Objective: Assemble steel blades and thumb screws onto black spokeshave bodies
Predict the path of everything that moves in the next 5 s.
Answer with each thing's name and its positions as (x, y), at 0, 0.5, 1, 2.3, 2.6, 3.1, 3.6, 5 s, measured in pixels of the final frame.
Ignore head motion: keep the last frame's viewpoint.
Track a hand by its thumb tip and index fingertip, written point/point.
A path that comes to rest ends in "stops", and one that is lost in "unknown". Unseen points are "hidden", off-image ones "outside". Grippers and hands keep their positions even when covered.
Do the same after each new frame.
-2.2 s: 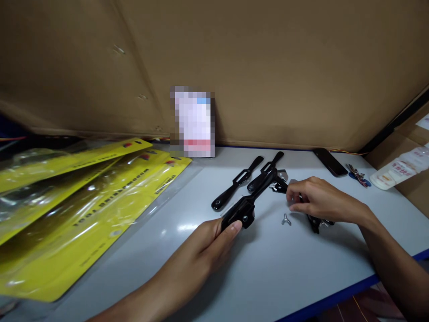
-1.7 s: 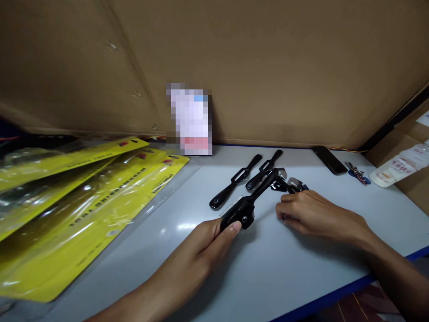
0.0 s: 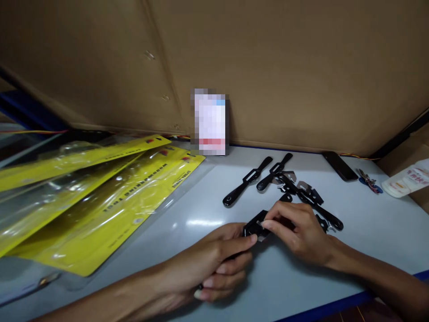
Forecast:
black spokeshave body: (257, 225) (260, 227) (262, 236) (260, 242) stops
silver thumb screw: (261, 225) (263, 227) (268, 235) (270, 242) (270, 241) (272, 240) (271, 239) (266, 242)
left hand: (268, 238)/(254, 242) (268, 245)/(266, 255) (269, 248)/(253, 268) (266, 260)/(254, 273) stops
right hand: (264, 221)/(268, 232) (269, 220)/(264, 228) (272, 229)/(267, 236) (265, 250)/(265, 243) (262, 233)/(284, 250) (268, 245)/(273, 242) (268, 244)/(270, 239) (264, 247)/(281, 250)

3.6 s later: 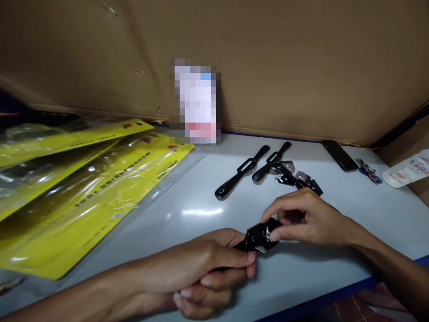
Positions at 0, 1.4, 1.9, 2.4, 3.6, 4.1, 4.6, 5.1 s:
silver thumb screw: (267, 233) (263, 236) (265, 236) (268, 236) hidden hidden (266, 241) (268, 239)
right hand: (265, 239)/(267, 233) (260, 241)/(278, 244) (261, 242)/(275, 242) (264, 247)/(271, 239) (259, 246)/(271, 247) (257, 240)/(266, 248) (266, 236)/(269, 245) (268, 211)/(270, 225)

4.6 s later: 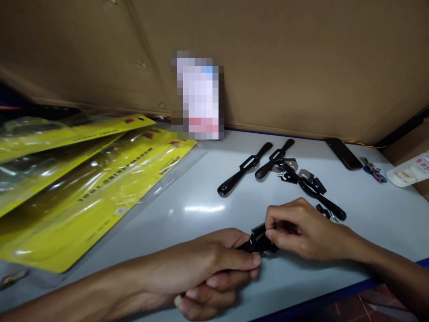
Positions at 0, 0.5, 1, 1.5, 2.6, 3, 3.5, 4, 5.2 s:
right hand: (269, 235)/(272, 244) (272, 209)/(274, 224) (271, 211)/(273, 224) (272, 221)/(270, 224) (275, 243)/(270, 231) (265, 268)/(262, 233) (262, 271)/(262, 233) (273, 235)/(271, 233) (276, 240)/(271, 235)

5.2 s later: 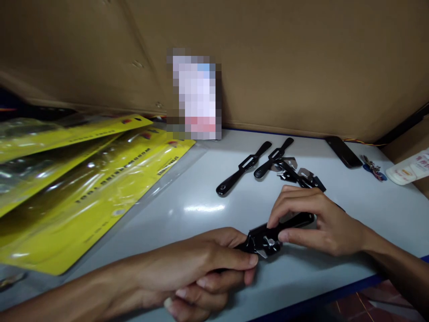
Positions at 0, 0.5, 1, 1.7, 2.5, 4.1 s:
left hand: (261, 261)/(247, 279) (259, 250)/(245, 280) (261, 250)/(246, 283) (264, 247)/(246, 280) (261, 249)/(246, 283) unknown
right hand: (275, 239)/(270, 234) (281, 250)/(281, 231) (279, 271)/(271, 224) (268, 274)/(267, 235) (281, 249)/(288, 238) (262, 248)/(270, 245)

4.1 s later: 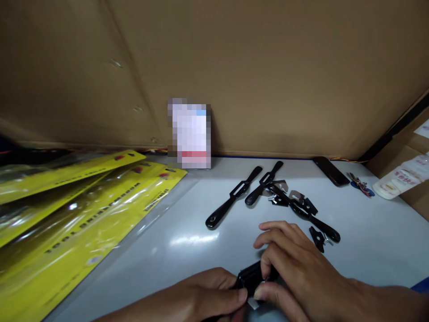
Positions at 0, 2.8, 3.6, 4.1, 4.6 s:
black spokeshave body: (252, 277) (301, 171) stops
black spokeshave body: (302, 211) (299, 208) (294, 194) (254, 256) (243, 247)
right hand: (253, 288)/(263, 283) (300, 215)/(299, 208) (294, 201)/(288, 203) (270, 249)/(264, 245) (294, 206)/(295, 197)

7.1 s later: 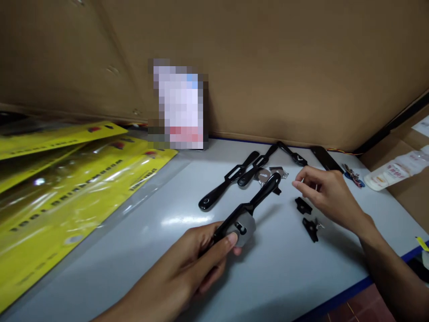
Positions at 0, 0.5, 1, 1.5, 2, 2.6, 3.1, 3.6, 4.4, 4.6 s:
black spokeshave body: (237, 219) (237, 219) (239, 230) (237, 219) (240, 221) (236, 225) (241, 230) (239, 228) stops
small black clamp cap: (303, 206) (297, 202) (247, 241) (242, 228) (243, 230) (241, 233) (245, 239) (241, 238) (245, 233) (243, 233)
silver thumb screw: (286, 174) (286, 174) (286, 174) (286, 174) (287, 175) (289, 178) (251, 233) (244, 236) (246, 229) (245, 229)
left hand: (241, 236)/(234, 262) (242, 231)/(238, 259) (254, 244)/(240, 259) (239, 223)/(240, 251) (243, 223)/(241, 252) (252, 238)/(234, 254) (256, 247)/(232, 263) (256, 242)/(238, 256) (250, 239)/(231, 256) (248, 240)/(229, 253)
right hand: (293, 184)/(298, 191) (296, 205)/(301, 205) (249, 238)/(250, 232) (294, 168)/(292, 168) (287, 176)/(288, 178) (293, 173)/(298, 181) (256, 228)/(258, 241) (253, 237)/(250, 250) (249, 237)/(259, 246) (248, 234)/(245, 216)

